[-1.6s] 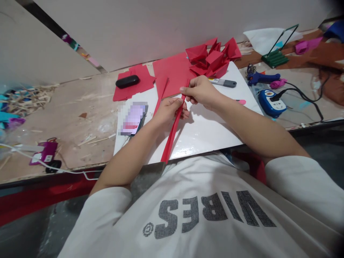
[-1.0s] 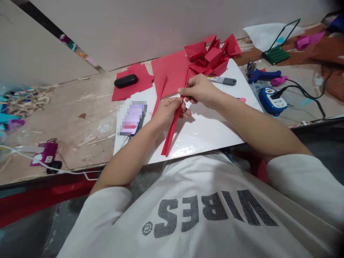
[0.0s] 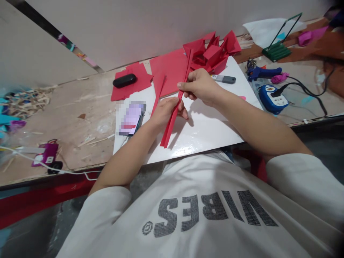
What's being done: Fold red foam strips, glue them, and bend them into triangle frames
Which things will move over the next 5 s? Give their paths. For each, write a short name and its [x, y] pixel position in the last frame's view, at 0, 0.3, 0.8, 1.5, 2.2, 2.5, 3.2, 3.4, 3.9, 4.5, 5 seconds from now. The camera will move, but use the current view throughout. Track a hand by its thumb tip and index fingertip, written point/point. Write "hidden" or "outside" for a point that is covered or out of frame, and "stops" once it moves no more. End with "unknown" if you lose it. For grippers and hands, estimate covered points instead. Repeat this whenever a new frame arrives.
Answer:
folded red foam strip: [180, 99] [180, 96] [182, 90] [184, 80] [190, 61] [200, 47] [183, 68] [184, 75] [172, 96] [174, 101] [177, 108]
left hand: [183, 91]/[179, 109] [182, 89]/[182, 106] [185, 91]/[181, 107] [185, 91]/[184, 107] [192, 98]/[188, 112] [192, 103]/[189, 115] [184, 94]/[184, 102] [186, 99]/[185, 104] [167, 79]/[179, 88] [176, 91]/[179, 99] [182, 100]/[183, 108]
right hand: [174, 86]/[182, 87] [173, 92]/[180, 94] [172, 91]/[182, 88] [171, 85]/[184, 89] [180, 76]/[190, 82] [187, 60]/[196, 70] [174, 87]/[184, 91] [176, 81]/[185, 91] [161, 100]/[183, 105] [169, 86]/[182, 94] [172, 92]/[180, 98]

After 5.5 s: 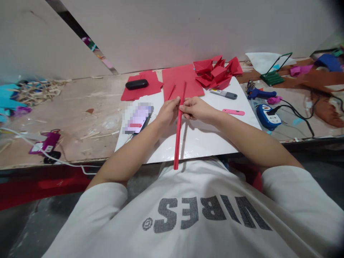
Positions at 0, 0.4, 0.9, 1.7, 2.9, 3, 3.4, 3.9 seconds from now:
folded red foam strip: [179, 123] [172, 122] [171, 126] [169, 126] [187, 107] [189, 104] [202, 93] [201, 86]
left hand: [184, 90]/[187, 107] [184, 94]/[180, 107] [189, 107]/[187, 114] [190, 106]/[188, 114] [196, 105]/[185, 119] [196, 105]/[185, 120] [196, 108]/[187, 123] [172, 91]/[176, 100]
right hand: [175, 108]/[185, 115] [176, 103]/[186, 114] [181, 99]/[188, 104] [184, 97]/[187, 102] [204, 72]/[208, 79] [206, 70]/[210, 77] [227, 60]/[230, 62] [234, 63]/[234, 64]

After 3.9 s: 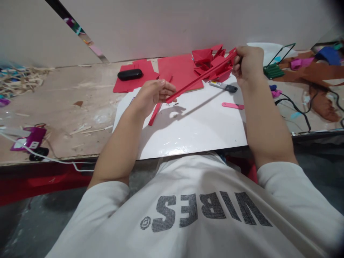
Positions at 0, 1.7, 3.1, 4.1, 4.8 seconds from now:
folded red foam strip: [201, 77] [176, 116] [172, 107] [169, 114] [167, 118]
blue hot glue gun: [273, 87] [273, 87] hidden [205, 81] [201, 83]
left hand: [170, 81]/[174, 91] [185, 104]/[186, 108] [181, 93]/[176, 94] [179, 94]/[179, 97] [175, 98]/[176, 97]
right hand: [236, 52]/[238, 53] [275, 42]/[275, 63] unknown

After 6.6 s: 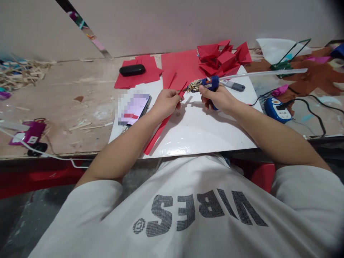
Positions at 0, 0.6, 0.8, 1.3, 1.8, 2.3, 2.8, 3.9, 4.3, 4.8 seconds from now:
folded red foam strip: [167, 118] [167, 118] [168, 118] [166, 120] [169, 121] [173, 122] [172, 139] [171, 145] [171, 146] [172, 149]
blue hot glue gun: [206, 85] [209, 82] [209, 81] [210, 81] [224, 75] [251, 80] [279, 85] stops
left hand: [179, 99]/[183, 101] [179, 100]/[182, 102] [180, 100]/[182, 102] [179, 103]/[181, 104] [185, 102]/[189, 104] [195, 107]/[189, 113] [189, 138]/[187, 145] [192, 139]/[196, 140] [199, 145]/[198, 146] [200, 150]/[200, 151]
right hand: [193, 83]/[204, 95] [196, 80]/[204, 93] [196, 81]/[205, 91] [196, 81]/[207, 92] [211, 81]/[221, 91] unknown

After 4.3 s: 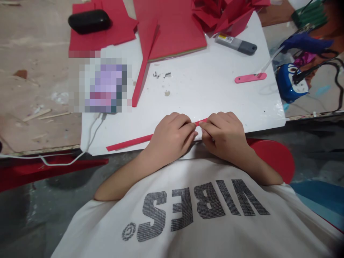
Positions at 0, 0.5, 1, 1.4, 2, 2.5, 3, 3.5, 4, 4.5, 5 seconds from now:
folded red foam strip: [162, 134] [163, 137] [164, 148] [156, 136] [168, 118] [169, 123] [165, 120] [169, 117] [169, 120] [169, 119] [170, 110]
left hand: [195, 131]/[194, 132] [197, 137]/[197, 138] [191, 138]/[193, 141] [180, 125]/[180, 128] [189, 88]/[187, 91] [195, 86]/[189, 90] [197, 103]/[190, 88] [186, 69]/[179, 81] [184, 74]/[178, 84] [190, 71]/[182, 67] [191, 84]/[186, 90]
right hand: [205, 127]/[203, 132] [212, 131]/[209, 132] [215, 136]/[212, 139] [249, 125]/[246, 131] [186, 63]/[204, 68] [185, 82]/[194, 83] [184, 78]/[193, 76] [188, 72]/[200, 71] [187, 73]/[196, 78] [191, 67]/[198, 74] [186, 37]/[201, 66]

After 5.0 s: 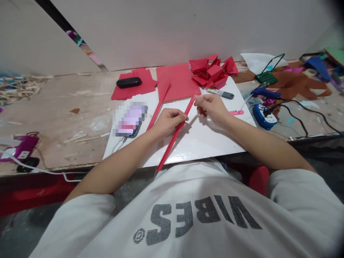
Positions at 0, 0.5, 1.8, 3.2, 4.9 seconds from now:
folded red foam strip: [175, 135] [175, 130] [174, 132] [169, 135] [181, 130]
blue hot glue gun: [265, 92] [265, 92] [265, 92] [265, 92] [283, 68]
left hand: [191, 118]/[187, 121] [188, 119]/[186, 122] [189, 121]/[187, 125] [186, 112]/[187, 118] [189, 123]/[190, 127]
right hand: [187, 94]/[197, 107] [186, 107]/[193, 112] [188, 105]/[198, 109] [195, 107]/[192, 105] [282, 73]/[288, 72]

